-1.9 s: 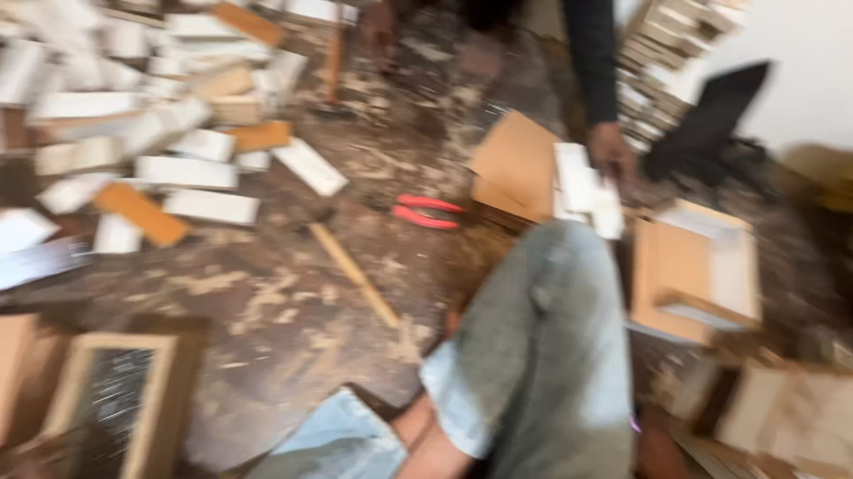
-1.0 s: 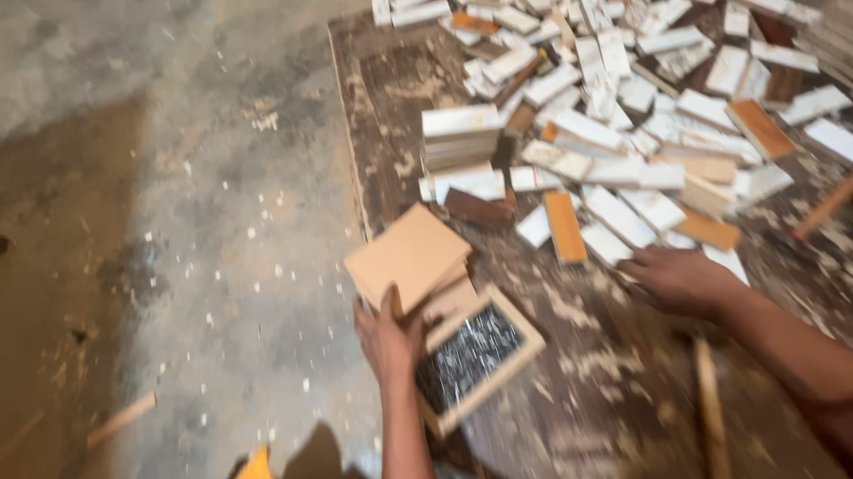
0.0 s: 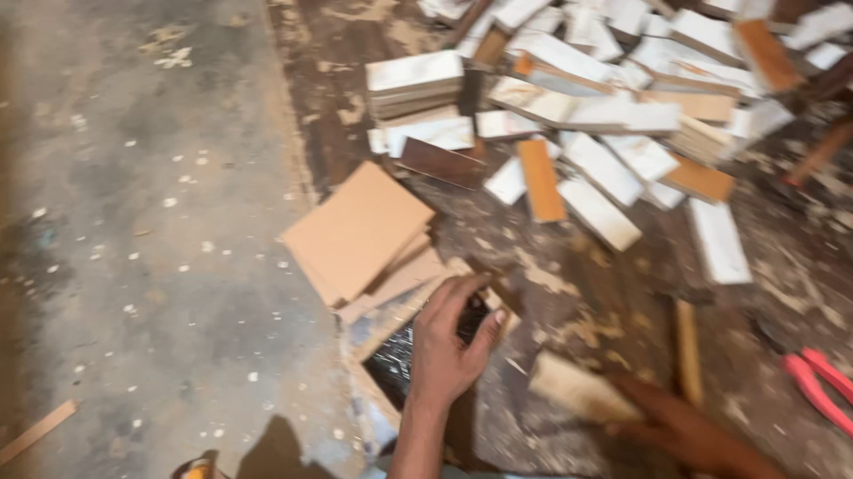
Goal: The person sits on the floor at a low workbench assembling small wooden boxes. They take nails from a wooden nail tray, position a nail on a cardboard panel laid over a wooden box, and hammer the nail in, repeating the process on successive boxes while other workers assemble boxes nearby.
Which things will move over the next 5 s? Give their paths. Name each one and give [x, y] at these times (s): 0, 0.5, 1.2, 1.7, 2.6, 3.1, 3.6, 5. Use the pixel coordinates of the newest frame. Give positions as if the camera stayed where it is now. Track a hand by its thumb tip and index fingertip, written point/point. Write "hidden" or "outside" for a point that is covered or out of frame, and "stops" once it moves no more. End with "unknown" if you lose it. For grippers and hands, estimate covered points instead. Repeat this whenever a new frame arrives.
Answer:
tan cardboard panel: [357, 230] [357, 230] [357, 230] [357, 230] [342, 220] [642, 329] [631, 303] [578, 315]
white laminated wood block: [581, 383] [630, 325] [618, 320] [618, 320] [618, 320] [618, 320] [618, 320] hidden
wood block with dark face: [578, 399] [629, 447] [638, 433] [619, 417] [639, 445] [639, 445] [624, 400] hidden
wooden nail tray: [420, 343] [430, 383] stops
left hand: [498, 313]/[483, 280] [560, 460]/[540, 371] [575, 436]/[568, 414] [442, 372]/[428, 359] [318, 257]/[318, 255] [579, 381]/[563, 393] [546, 393]/[555, 373] [528, 385]/[533, 377]
right hand: [621, 426]/[610, 374] [630, 334]/[618, 309] [617, 434]/[590, 384] [607, 408]/[585, 370] [618, 377]/[611, 331] [689, 384]/[666, 352] [672, 340]/[657, 325] [627, 368]/[621, 348]

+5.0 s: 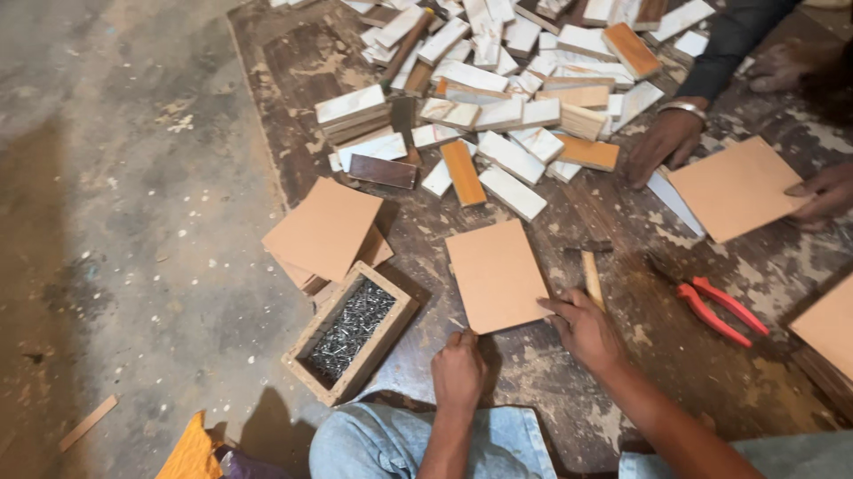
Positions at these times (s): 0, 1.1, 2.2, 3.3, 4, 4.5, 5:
wooden-handled hammer: [596, 299] [596, 299] [596, 299] [589, 371] [612, 360] [573, 369] [582, 364]
left hand: [471, 344]/[475, 337] [368, 298]/[363, 300] [541, 318]/[545, 312] [541, 322]/[532, 293] [533, 324]/[526, 284] [530, 326]/[522, 281] [352, 306]/[348, 310]
right hand: [552, 319]/[543, 302] [552, 319]/[545, 308] [564, 318]/[568, 298] [601, 439]/[613, 392] [608, 429]/[625, 402] [593, 436]/[608, 395] [591, 422]/[601, 388]

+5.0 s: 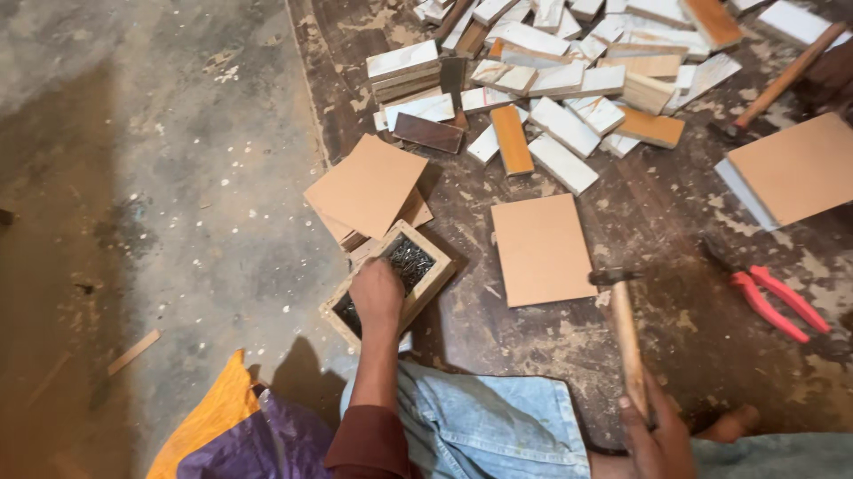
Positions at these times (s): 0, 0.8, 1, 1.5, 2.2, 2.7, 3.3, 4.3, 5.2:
wooden-handled hammer: [626, 343] [611, 344] [608, 347] [611, 352] [589, 352] [563, 348] [576, 357] [586, 316] [669, 255]
tan cardboard panel: [542, 250] [542, 250] [542, 250] [542, 250] [542, 250] [542, 250] [542, 250] [542, 250] [682, 263]
left hand: [389, 268]/[385, 271] [386, 264]/[382, 262] [388, 265]/[383, 258] [506, 305]/[513, 296] [523, 304]/[523, 281] [523, 305]/[516, 276] [513, 305]/[517, 294] [521, 309]/[505, 278] [518, 241]/[499, 218]
right hand: [624, 403]/[637, 371] [610, 402]/[628, 368] [609, 404]/[626, 369] [606, 406]/[624, 368] [608, 404]/[612, 369] [594, 401]/[599, 361] [598, 408]/[607, 367] [609, 364]/[618, 338] [759, 299]/[742, 288]

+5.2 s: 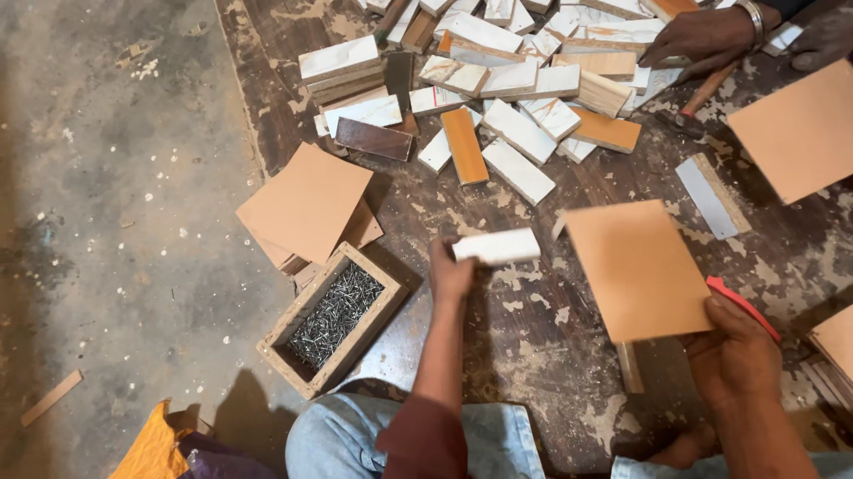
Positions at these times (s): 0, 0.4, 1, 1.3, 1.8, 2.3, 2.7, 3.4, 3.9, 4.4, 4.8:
tan cardboard panel: [640, 270] [515, 259] [498, 257] [505, 262] [503, 257] [502, 264] [488, 266] [488, 260] stops
white laminated wood block: [496, 246] [477, 316] [505, 316] [522, 323] [516, 322] [510, 321] [501, 323] hidden hidden hidden hidden
left hand: [475, 249]/[455, 224] [473, 325]/[470, 305] [470, 326]/[458, 296] [477, 321]/[472, 298] [466, 317]/[466, 295] [469, 322]/[471, 299] [461, 328]/[460, 307] [462, 323]/[464, 303] [458, 318]/[467, 305] [358, 282]/[353, 279] [337, 275]/[339, 272]
right hand: [714, 303]/[698, 291] [563, 284]/[557, 272] [533, 297]/[532, 269] [536, 310]/[540, 279] [546, 309]/[550, 262] [536, 325]/[536, 295] [534, 317]/[534, 296] [545, 309]/[539, 293] stops

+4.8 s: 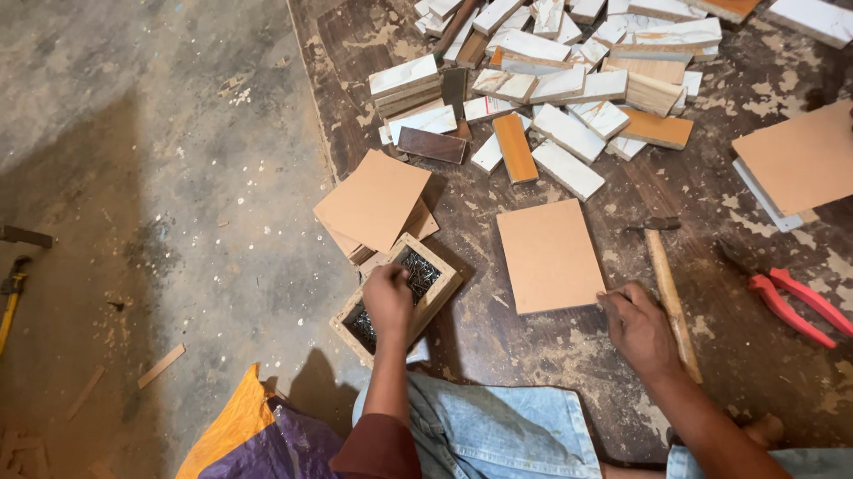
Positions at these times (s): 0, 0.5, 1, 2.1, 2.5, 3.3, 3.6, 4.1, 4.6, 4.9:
wooden-handled hammer: [668, 293] [668, 293] [668, 293] [652, 358] [643, 367] [635, 342] [624, 341] [606, 347] [576, 349] [588, 345]
left hand: [401, 271]/[403, 269] [579, 307]/[584, 301] [594, 306]/[598, 296] [588, 311]/[584, 276] [578, 311]/[576, 268] [403, 279]/[397, 282] [497, 292]/[500, 288] [527, 305]/[527, 298] [528, 309]/[520, 284] [528, 308]/[520, 286]
right hand: [605, 304]/[600, 294] [609, 305]/[604, 296] [630, 308]/[648, 288] [657, 416]/[661, 408] [650, 409]/[651, 395] [641, 388]/[638, 409] [632, 386]/[629, 403] [620, 394]/[621, 399] [598, 394]/[611, 399] [606, 393]/[612, 385]

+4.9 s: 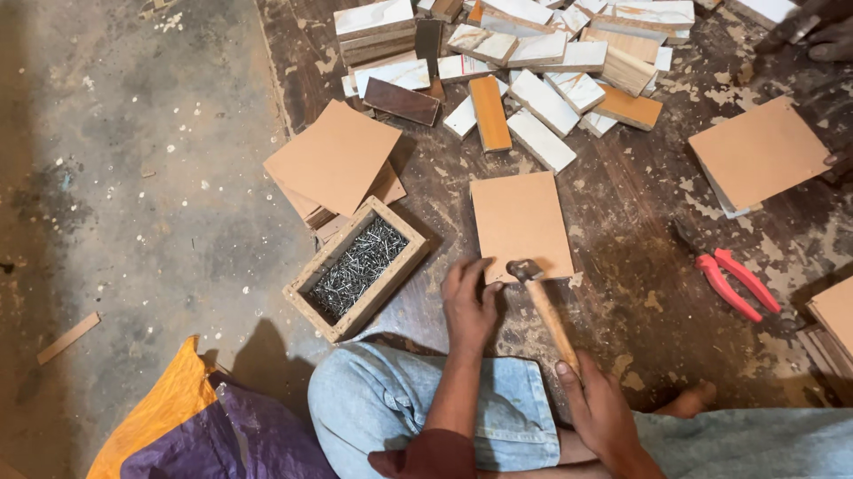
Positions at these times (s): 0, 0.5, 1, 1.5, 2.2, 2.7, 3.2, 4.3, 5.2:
wooden-handled hammer: [549, 319] [558, 319] [552, 313] [545, 298] [596, 245] stops
white laminated wood block: hidden hidden hidden hidden [535, 270] outside outside outside [586, 266]
purple and orange sack: [213, 422] [213, 422] [213, 422] [213, 422] [213, 422] outside outside outside hidden
white wooden piece: hidden hidden hidden hidden hidden hidden hidden outside [615, 323]
left hand: [494, 282]/[488, 260] [488, 282]/[488, 269] [481, 284]/[485, 270] [485, 282]/[477, 261] [487, 262]/[478, 243] outside outside outside/[269, 478] [545, 321]/[562, 273]
right hand: [564, 364]/[567, 357] [570, 358]/[570, 371] [564, 363]/[566, 361] [560, 345]/[567, 349] [579, 282]/[586, 250] [471, 314]/[477, 309] outside outside/[359, 441] [623, 326]/[637, 301]

